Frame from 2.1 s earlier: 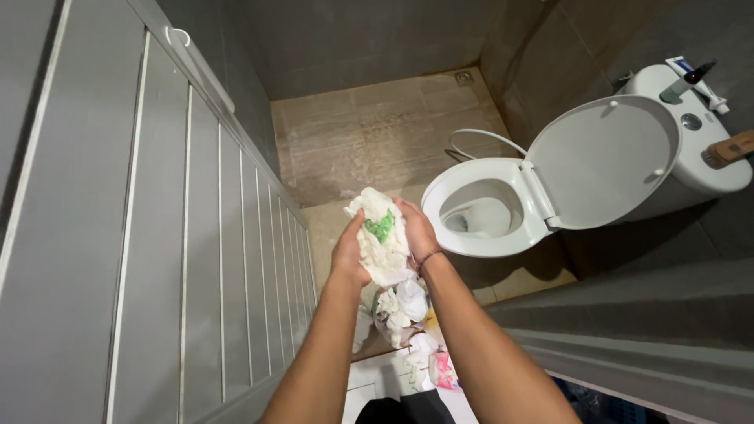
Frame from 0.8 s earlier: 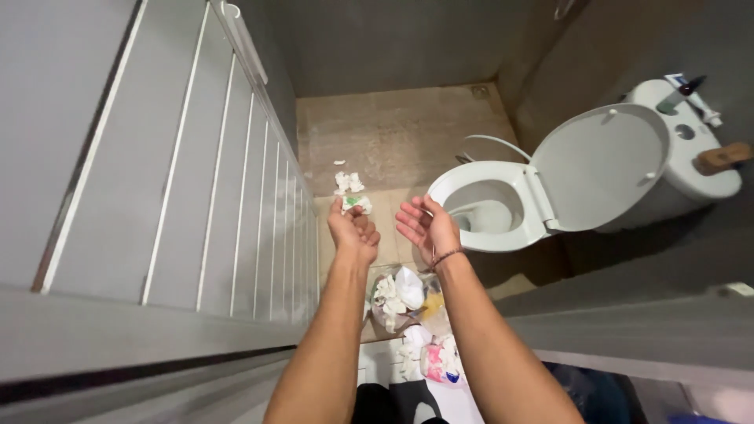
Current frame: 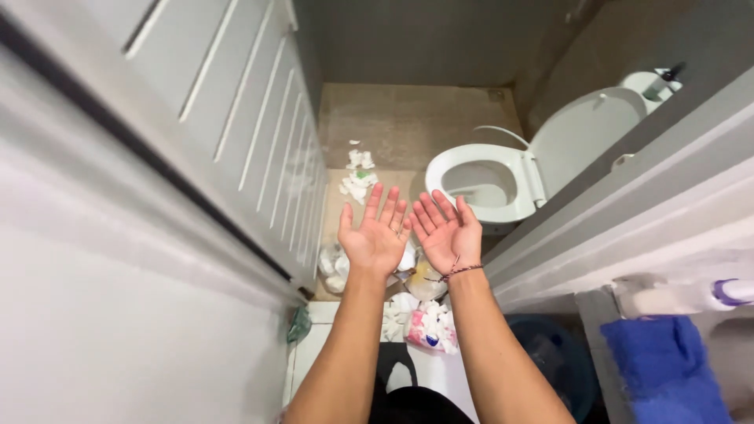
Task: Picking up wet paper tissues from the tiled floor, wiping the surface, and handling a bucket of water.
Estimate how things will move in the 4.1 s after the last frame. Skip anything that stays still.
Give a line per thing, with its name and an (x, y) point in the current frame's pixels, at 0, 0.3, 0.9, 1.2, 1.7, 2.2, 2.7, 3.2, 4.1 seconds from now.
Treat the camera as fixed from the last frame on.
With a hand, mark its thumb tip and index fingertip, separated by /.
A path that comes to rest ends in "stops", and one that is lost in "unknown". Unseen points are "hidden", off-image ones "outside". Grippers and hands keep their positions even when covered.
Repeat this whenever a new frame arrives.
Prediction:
left hand: (345, 204)/(380, 187) (329, 227)/(363, 202) (165, 356)/(191, 313) outside outside outside outside outside outside
right hand: (460, 197)/(434, 193) (447, 208)/(424, 206) (267, 271)/(247, 279) outside outside outside outside outside outside

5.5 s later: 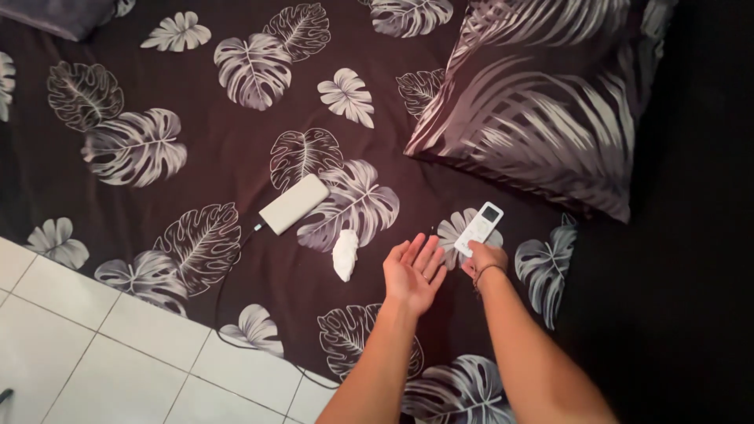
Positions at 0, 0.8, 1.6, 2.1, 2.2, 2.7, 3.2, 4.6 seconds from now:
white air conditioner remote: (478, 228) (411, 181) (54, 82) hidden hidden hidden hidden hidden
left hand: (406, 243)/(423, 233) (350, 190)/(367, 179) outside unknown
right hand: (469, 241)/(470, 242) (408, 193)/(402, 189) (71, 56)/(59, 66) unknown

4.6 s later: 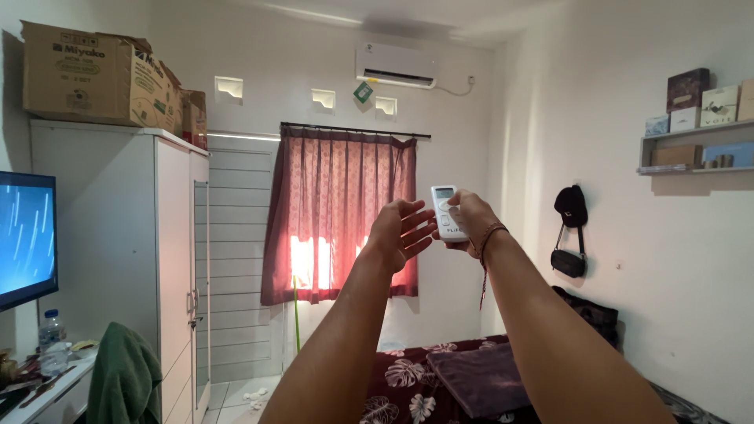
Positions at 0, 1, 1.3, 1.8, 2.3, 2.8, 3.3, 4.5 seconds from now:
white air conditioner remote: (448, 213) outside outside outside outside outside hidden hidden
left hand: (411, 206)/(423, 204) outside/(498, 423) outside outside outside outside outside (270, 340)/(277, 336)
right hand: (452, 200)/(441, 208) outside outside outside outside outside outside (315, 335)/(306, 334)

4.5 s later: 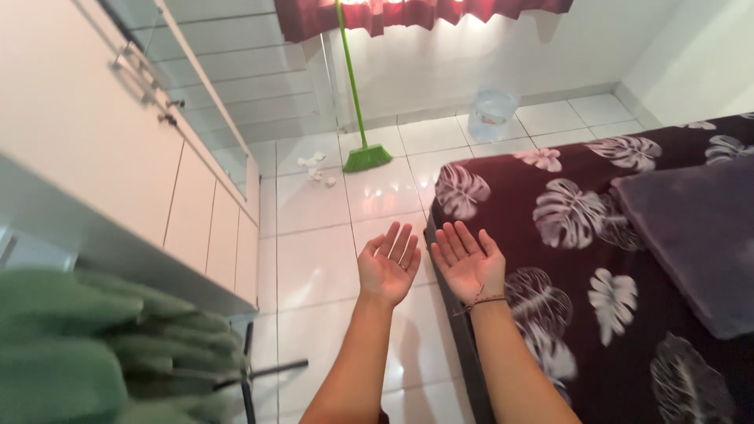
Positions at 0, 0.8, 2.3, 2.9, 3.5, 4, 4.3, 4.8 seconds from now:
left hand: (383, 237)/(396, 223) (398, 98)/(410, 93) (474, 2)/(481, 3) (468, 36)/(472, 40) (467, 88)/(466, 93) (463, 108)/(457, 112) (466, 106)/(461, 110) (466, 107)/(464, 109)
right hand: (481, 231)/(458, 223) (482, 119)/(471, 112) (532, 10)/(527, 13) (523, 40)/(518, 46) (506, 91)/(503, 97) (502, 114)/(501, 119) stops

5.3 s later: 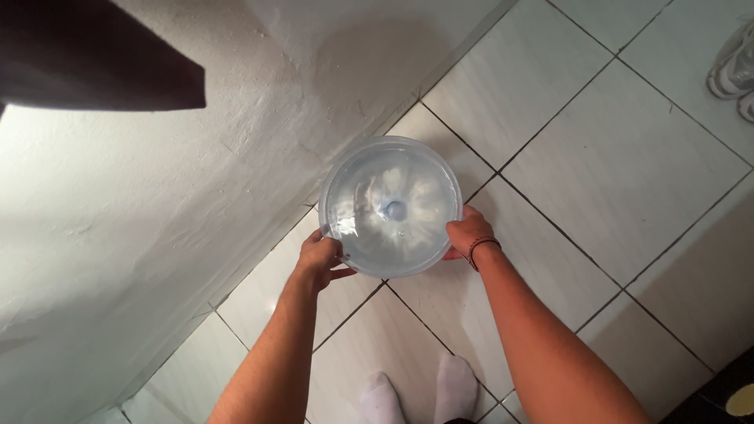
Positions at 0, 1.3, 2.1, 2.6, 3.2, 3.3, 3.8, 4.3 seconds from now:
clear plastic bucket: (391, 206) (391, 206) (365, 269) (365, 269) (365, 269) (365, 269) (365, 269) (371, 189)
left hand: (339, 250)/(335, 227) (332, 245)/(329, 210) (324, 266)/(317, 244) (334, 327)/(330, 293) (355, 340)/(359, 322) (368, 339)/(364, 316) (387, 280)/(382, 258) (403, 209)/(393, 191)
right hand: (452, 229)/(447, 207) (447, 242)/(445, 203) (445, 238)/(451, 224) (461, 277)/(465, 251) (464, 307)/(463, 282) (461, 309)/(457, 283) (441, 248)/(438, 233) (424, 163)/(436, 132)

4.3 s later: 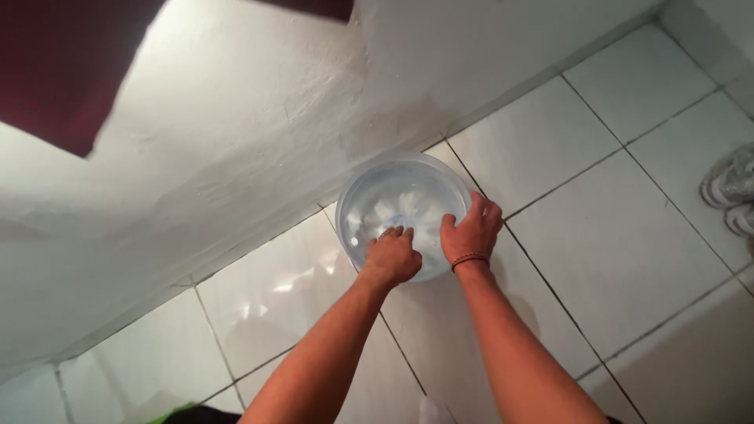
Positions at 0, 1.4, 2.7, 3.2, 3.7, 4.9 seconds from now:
clear plastic bucket: (404, 216) (400, 216) (394, 210) stops
left hand: (412, 251)/(409, 230) (357, 220)/(332, 210) (326, 183)/(322, 169) (298, 204)/(304, 198) (281, 211)/(298, 202) (351, 208)/(347, 199)
right hand: (450, 215)/(473, 191) (467, 175)/(472, 158) (472, 170)/(464, 184) (505, 148)/(476, 174) (540, 125)/(497, 139) (536, 116)/(493, 128)

